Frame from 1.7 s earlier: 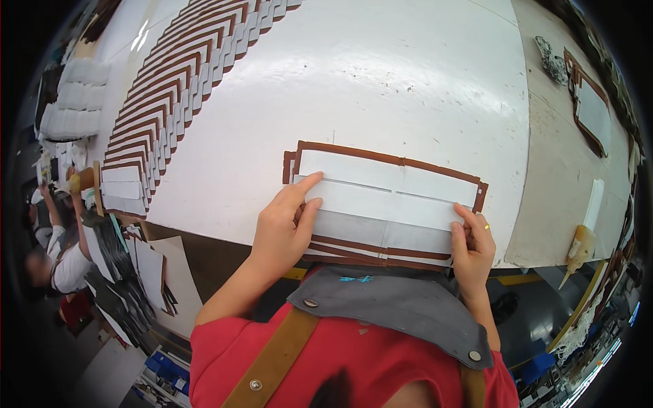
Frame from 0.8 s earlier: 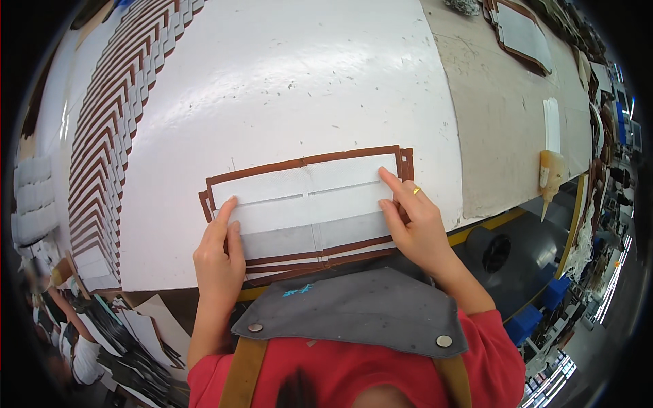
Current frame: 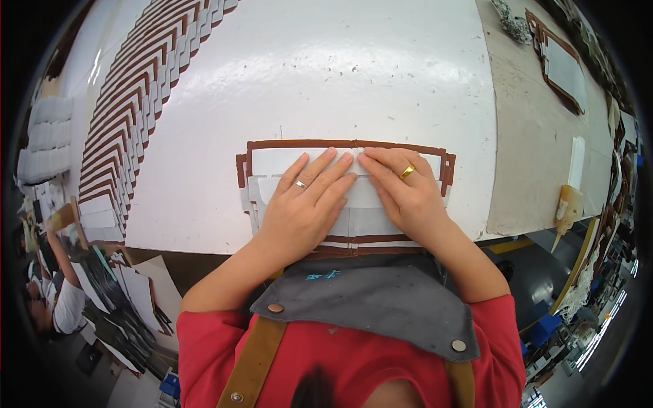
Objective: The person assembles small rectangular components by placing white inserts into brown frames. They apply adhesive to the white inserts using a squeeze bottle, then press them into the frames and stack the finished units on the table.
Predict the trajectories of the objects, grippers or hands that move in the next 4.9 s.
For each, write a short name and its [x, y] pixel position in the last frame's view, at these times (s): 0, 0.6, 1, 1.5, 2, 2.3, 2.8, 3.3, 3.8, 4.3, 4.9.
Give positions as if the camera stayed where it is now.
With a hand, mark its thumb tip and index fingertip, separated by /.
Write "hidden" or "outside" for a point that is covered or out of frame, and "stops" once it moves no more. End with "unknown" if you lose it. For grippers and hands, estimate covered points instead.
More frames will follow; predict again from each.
brown-edged panel with white insert: [352, 192] [351, 188] [352, 184] [349, 179] [348, 181] [348, 181] [350, 180] [347, 185] [405, 146] [420, 153] outside
left hand: [335, 200]/[350, 177] [256, 181]/[238, 145] [258, 168]/[237, 131] [247, 159]/[233, 126] [384, 209]/[403, 174] [374, 208]/[387, 165] [261, 161]/[245, 123] [250, 156]/[226, 117] [292, 108]/[280, 71] [318, 114]/[316, 89] outside
right hand: [381, 179]/[368, 160] [369, 147]/[371, 142] [382, 143]/[383, 140] [440, 150]/[438, 135] [445, 191]/[433, 164] [447, 193]/[430, 164] [386, 147]/[384, 131] [387, 157]/[390, 144] [477, 115]/[471, 125] [495, 138]/[496, 130] outside

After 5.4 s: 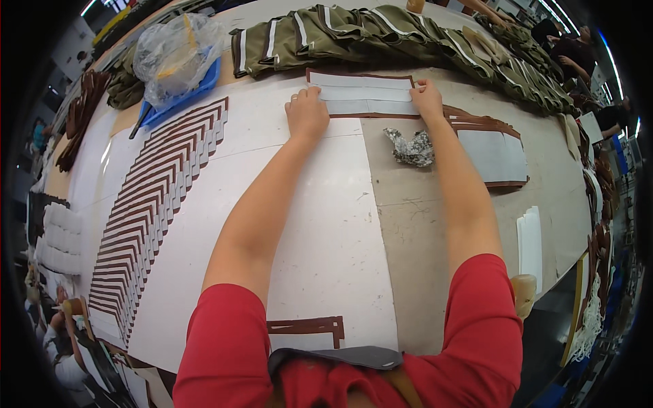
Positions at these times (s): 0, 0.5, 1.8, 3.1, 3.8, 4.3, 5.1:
crumpled gray rag: [411, 148] [411, 148] [509, 197] [531, 197] [529, 203] stops
white slotted insert: [531, 247] [531, 247] [531, 247] [531, 247] [525, 243] [547, 264] [431, 310]
white slotted insert: hidden hidden hidden hidden hidden [546, 260] [432, 308]
right hand: [413, 89]/[419, 82] [412, 88]/[420, 81] [516, 196]/[518, 185] [507, 181]/[505, 171] [522, 242]/[530, 235] [553, 243]/[555, 243] [420, 329]/[427, 313]

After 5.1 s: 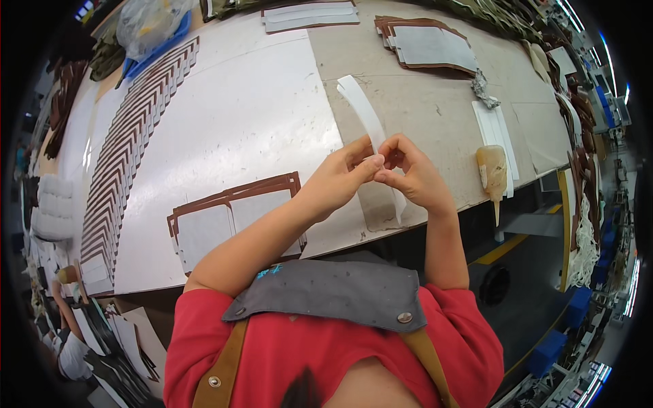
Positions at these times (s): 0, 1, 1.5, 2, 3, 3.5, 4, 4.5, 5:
white slotted insert: [374, 138] [325, 171] [317, 169] [322, 171] stops
white slotted insert: [377, 141] [423, 137] [371, 160] stops
white slotted insert: hidden hidden hidden [489, 131] [498, 147] [523, 164] [421, 145] [422, 147] [408, 162]
white slotted insert: hidden hidden hidden hidden [497, 150] [523, 166] [459, 152] [445, 136] [447, 140]
left hand: [383, 156]/[385, 160] [312, 160]/[302, 140] [306, 162]/[284, 133] [306, 141]/[288, 101] [468, 143]/[480, 134] [468, 107]/[472, 109] [401, 128]/[405, 135] [403, 138]/[380, 102] [312, 149]/[313, 138]
right hand: [374, 172]/[379, 158] [421, 143]/[424, 137] [380, 145]/[388, 141] [477, 139]/[488, 134] [485, 131]/[485, 133] [524, 123]/[528, 131] [466, 128]/[462, 123] [434, 122]/[437, 117] [490, 141]/[503, 136]

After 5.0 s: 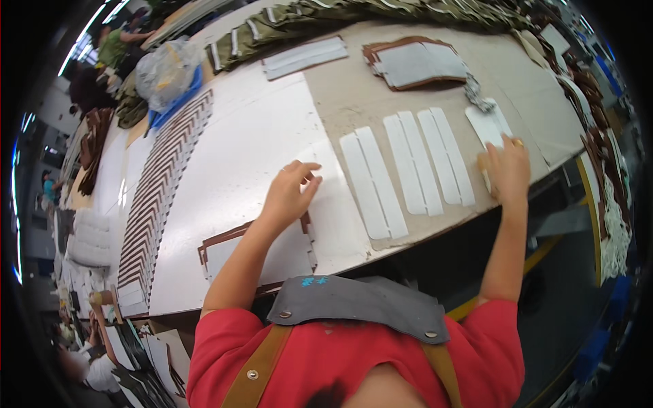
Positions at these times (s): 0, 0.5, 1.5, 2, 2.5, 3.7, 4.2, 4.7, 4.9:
yellowish glue squeeze bottle: [488, 173] [500, 161] [346, 107] [337, 106] [353, 135] [345, 103] [362, 146] [369, 214] [379, 203]
left hand: [318, 180]/[318, 171] [318, 195]/[316, 188] [317, 199]/[315, 188] stops
right hand: [490, 144]/[502, 136] [495, 146]/[497, 151] [354, 96]/[356, 98] [342, 96]/[347, 99] [353, 128]/[367, 125] [349, 94]/[355, 96] [364, 140]/[372, 136] [363, 256]/[360, 180] [376, 239]/[379, 164]

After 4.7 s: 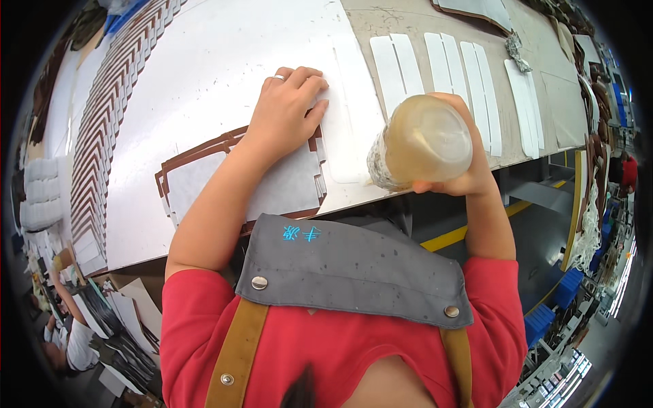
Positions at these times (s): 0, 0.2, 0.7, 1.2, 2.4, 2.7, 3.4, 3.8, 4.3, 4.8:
yellowish glue squeeze bottle: [421, 143] [442, 133] [406, 4] [420, 17] [466, 23] [449, 11] [464, 68] [477, 106] [454, 11] [466, 58]
left hand: [319, 102]/[321, 90] [320, 102]/[321, 90] [322, 104]/[324, 91] [321, 104]/[323, 92] [324, 108]/[324, 91] [381, 142]/[385, 125] [378, 136]/[383, 124] stops
right hand: [405, 197]/[419, 96] [431, 179]/[444, 83] [399, 7]/outside [423, 11]/[434, 9] [478, 20]/[462, 18] [451, 4]/[443, 8] [469, 62]/[466, 56] [493, 105]/[476, 89] [458, 5]/[450, 8] [474, 54]/[466, 50]

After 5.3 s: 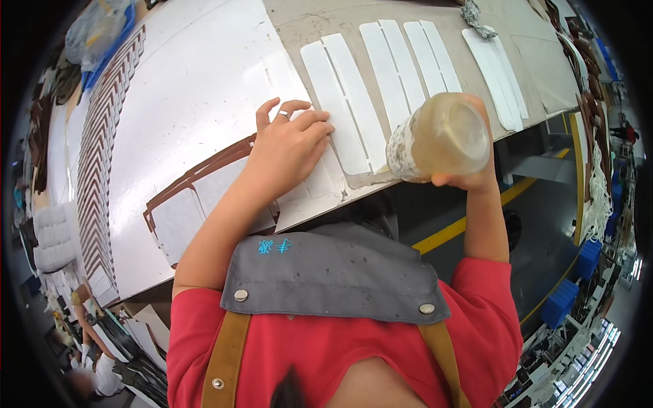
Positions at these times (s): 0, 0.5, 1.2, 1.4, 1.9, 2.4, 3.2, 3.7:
yellowish glue squeeze bottle: [439, 140] [443, 38] [399, 2] [407, 15] [435, 74] [492, 83] [449, 2] outside
left hand: [321, 138]/[325, 131] [320, 141]/[327, 132] [323, 141]/[329, 133] [321, 141]/[327, 133] [319, 140]/[327, 131] [323, 141]/[329, 132] [368, 136]/[371, 120] [375, 134]/[380, 118]
right hand: [421, 189]/[442, 94] [447, 45]/[457, 20] outside [409, 9]/[410, 9] [440, 69]/[440, 57] [523, 91]/[493, 70] outside outside

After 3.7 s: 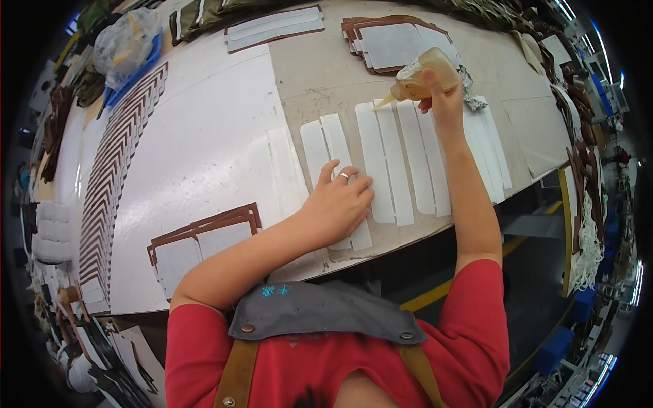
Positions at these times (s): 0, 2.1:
yellowish glue squeeze bottle: [425, 76] [447, 137]
right hand: [425, 70]/[431, 71] [451, 133]/[450, 123]

